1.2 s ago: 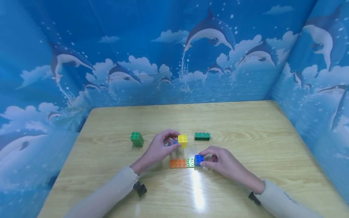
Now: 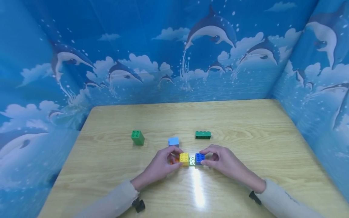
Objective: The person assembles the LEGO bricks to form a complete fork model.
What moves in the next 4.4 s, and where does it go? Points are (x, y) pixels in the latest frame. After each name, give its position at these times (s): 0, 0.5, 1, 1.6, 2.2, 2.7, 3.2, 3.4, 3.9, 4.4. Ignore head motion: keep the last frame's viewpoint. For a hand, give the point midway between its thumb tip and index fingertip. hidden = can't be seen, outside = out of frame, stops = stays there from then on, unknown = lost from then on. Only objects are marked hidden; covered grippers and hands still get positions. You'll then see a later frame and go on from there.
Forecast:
right hand: (201, 159) (201, 159) (201, 159) (201, 159) (201, 159) (200, 159) (199, 158) (197, 158) (191, 159) (186, 158)

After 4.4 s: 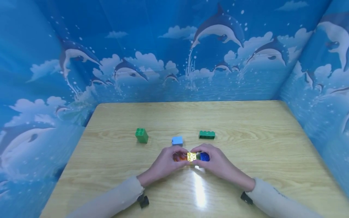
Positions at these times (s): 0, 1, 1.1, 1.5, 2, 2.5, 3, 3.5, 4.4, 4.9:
light blue square brick: (177, 141) (177, 141) (177, 141) (177, 141) (177, 141) (176, 143) (175, 146) (175, 151) (177, 157) (178, 158)
left hand: (189, 159) (173, 147) (172, 144) (174, 141) (175, 142) (174, 145) (173, 145) (174, 151) (179, 158) (181, 159)

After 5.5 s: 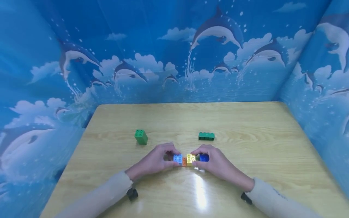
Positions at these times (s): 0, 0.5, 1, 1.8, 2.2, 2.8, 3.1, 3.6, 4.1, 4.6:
dark green long brick: (206, 136) (206, 136) (206, 136) (206, 136) (206, 136) (206, 137) (205, 138) (203, 141) (200, 144) (198, 144)
left hand: (180, 162) (181, 160) (185, 159) (189, 159) stops
right hand: (191, 160) (191, 160) (192, 160) (210, 138) (212, 132) (210, 137) (209, 140) (207, 143) (204, 143) (201, 144)

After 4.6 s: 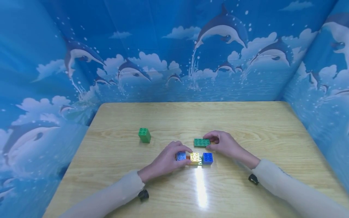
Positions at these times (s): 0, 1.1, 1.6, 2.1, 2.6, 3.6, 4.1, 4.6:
yellow square brick: (195, 158) (195, 158) (195, 158) (196, 157) (199, 150) (204, 138) stops
light blue square brick: (182, 157) (182, 157) (182, 157) (182, 156) (185, 150) (191, 138) stops
dark blue square brick: (208, 158) (208, 158) (208, 158) (209, 157) (213, 151) (217, 137) stops
orange flat plate: (188, 158) (188, 158) (188, 158) (189, 160) (192, 153) (198, 140) stops
light green flat plate: (200, 160) (200, 160) (200, 160) (202, 160) (206, 153) (210, 141) stops
left hand: (192, 158) (185, 159) (184, 159) (184, 158) (188, 150) (193, 138) stops
right hand: (204, 143) (208, 149) (207, 159) (208, 159) (212, 151) (215, 137) stops

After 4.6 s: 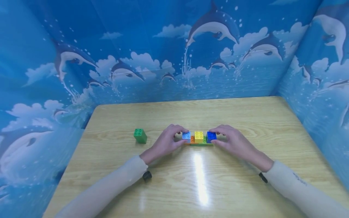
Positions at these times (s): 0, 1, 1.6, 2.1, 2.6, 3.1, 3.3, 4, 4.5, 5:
left hand: (188, 138) (196, 136) (196, 137) (197, 137) (194, 137) (183, 136) (179, 137) (157, 144) (140, 145) (137, 135)
right hand: (210, 137) (200, 135) stops

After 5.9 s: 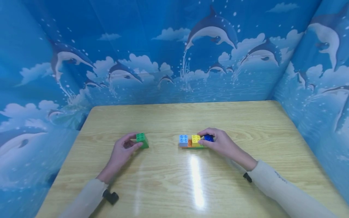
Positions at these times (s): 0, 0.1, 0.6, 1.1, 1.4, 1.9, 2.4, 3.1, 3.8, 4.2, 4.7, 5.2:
tall green square brick: (142, 140) (143, 141) (150, 144) (161, 149) (169, 152) (185, 156) (194, 159) stops
left hand: (139, 139) (140, 139) (148, 143) (159, 148) (169, 151) (184, 156) (193, 159) (196, 160) (189, 160) (177, 145) (182, 140) (183, 139)
right hand: (198, 139) (198, 139) (198, 139) (198, 139) (198, 140) (198, 139) (198, 139) (198, 139) (198, 139) (198, 138) (206, 141) (208, 140)

